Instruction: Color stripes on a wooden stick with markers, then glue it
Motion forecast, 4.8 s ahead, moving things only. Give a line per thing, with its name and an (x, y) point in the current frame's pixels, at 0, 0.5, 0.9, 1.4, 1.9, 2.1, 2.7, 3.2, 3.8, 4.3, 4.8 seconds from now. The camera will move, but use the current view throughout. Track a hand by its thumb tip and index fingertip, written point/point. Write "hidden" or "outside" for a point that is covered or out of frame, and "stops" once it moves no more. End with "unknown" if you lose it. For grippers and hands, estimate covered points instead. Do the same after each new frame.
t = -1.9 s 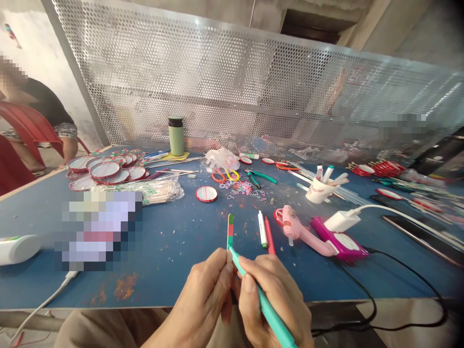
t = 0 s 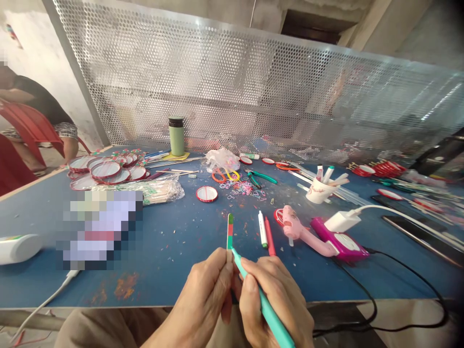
teal marker: (264, 303) (266, 302) (265, 302) (264, 303) (261, 304) (265, 302) (269, 286) (268, 285) (273, 290) (270, 293) (268, 292)
right hand: (256, 272)/(246, 264) (257, 274)/(246, 264) (257, 274)/(245, 265) (256, 273)/(245, 264) (254, 275)/(242, 265) (259, 273)/(247, 263) (257, 265)/(248, 254) (256, 263)/(246, 254) (260, 263)/(251, 256) (259, 267)/(248, 257) (257, 266)/(248, 258)

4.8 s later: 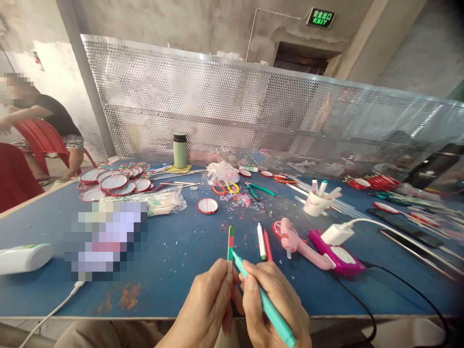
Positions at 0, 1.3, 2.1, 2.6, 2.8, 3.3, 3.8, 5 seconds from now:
teal marker: (263, 298) (261, 301) (260, 302) (257, 303) (263, 302) (263, 306) (260, 306) (259, 309)
right hand: (253, 274)/(245, 266) (253, 276)/(245, 268) (254, 276)/(245, 270) (251, 278)/(242, 271) (256, 275)/(247, 270) (255, 278)/(246, 272) (255, 279)/(246, 273) (254, 282)/(244, 276)

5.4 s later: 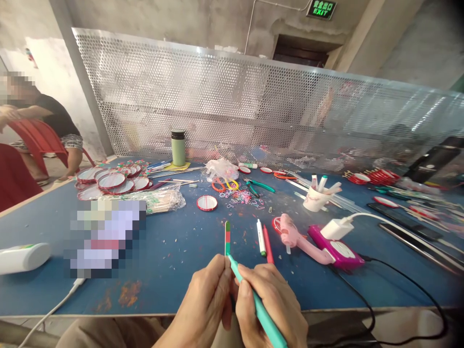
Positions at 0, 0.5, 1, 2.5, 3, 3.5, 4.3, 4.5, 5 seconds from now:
teal marker: (257, 304) (255, 305) (256, 304) (255, 291) (275, 275) (274, 271) (273, 271) (273, 271) (282, 277)
right hand: (252, 277)/(243, 271) (249, 277)/(239, 270) (249, 277)/(240, 271) (245, 269)/(237, 260) (262, 257)/(251, 254) (261, 255)/(250, 255) (259, 254)/(249, 255) (259, 255)/(248, 255) (266, 257)/(255, 258)

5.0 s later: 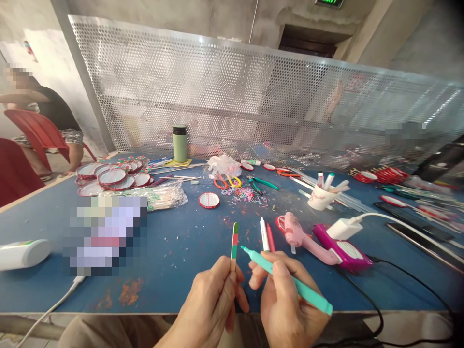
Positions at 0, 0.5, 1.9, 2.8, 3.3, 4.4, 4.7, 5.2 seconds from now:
teal marker: (289, 280) (282, 287) (285, 290) (278, 290) (280, 292) (278, 293) (279, 298) (281, 301)
right hand: (273, 259)/(261, 259) (268, 267)/(257, 262) (270, 269)/(259, 261) (263, 269)/(255, 259) (266, 270)/(259, 261) (264, 272)/(257, 261) (264, 274)/(258, 264) (266, 276)/(260, 266)

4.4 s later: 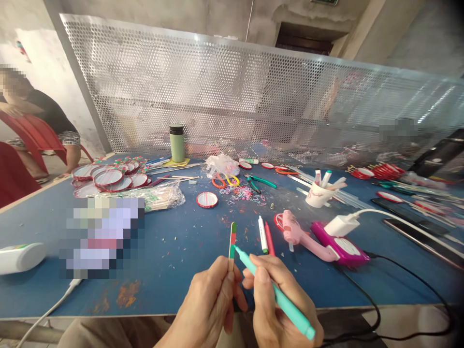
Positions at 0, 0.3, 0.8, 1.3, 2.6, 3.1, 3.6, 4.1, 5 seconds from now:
striped wooden craft stick: (232, 251) (232, 251) (230, 251) (230, 250) (226, 245) (225, 247) (220, 250) (227, 257) (215, 256)
teal marker: (276, 292) (276, 296) (278, 300) (275, 300) (283, 282) (284, 280) (276, 272) (298, 283) (276, 242)
left hand: (239, 266)/(240, 293) (239, 267)/(239, 293) (239, 266)/(240, 291) (239, 265)/(239, 295) (231, 256)/(236, 272) (235, 260)/(236, 270) (231, 268)/(231, 268) (240, 269)/(231, 279) (221, 271)/(206, 285)
right hand: (262, 271)/(254, 261) (262, 273)/(255, 264) (264, 275)/(257, 265) (261, 273)/(250, 270) (267, 258)/(258, 259) (269, 258)/(256, 253) (276, 263)/(256, 253) (315, 292)/(302, 262) (280, 245)/(280, 248)

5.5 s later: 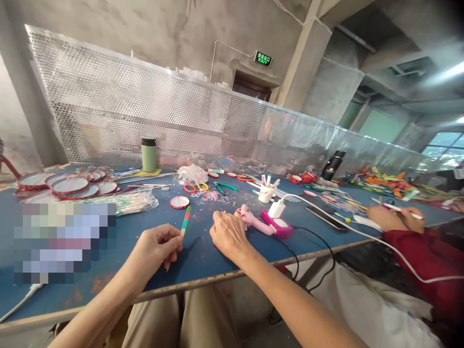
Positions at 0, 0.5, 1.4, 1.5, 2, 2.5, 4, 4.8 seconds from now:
striped wooden craft stick: (183, 229) (184, 228) (188, 233) (188, 234) (192, 229) (191, 238) (195, 235) (193, 231)
left hand: (191, 235)/(183, 244) (191, 237)/(186, 238) (190, 244)/(190, 246) (191, 243)/(192, 247) (190, 240)/(191, 242) (186, 243)/(189, 248) (208, 276)/(199, 242) (203, 272)/(198, 241)
right hand: (220, 224)/(215, 225) (212, 227)/(215, 234) (209, 243)/(209, 254) (209, 243)/(209, 255) (209, 241)/(208, 253) (209, 242)/(207, 254) (200, 247)/(195, 242) (202, 248)/(195, 241)

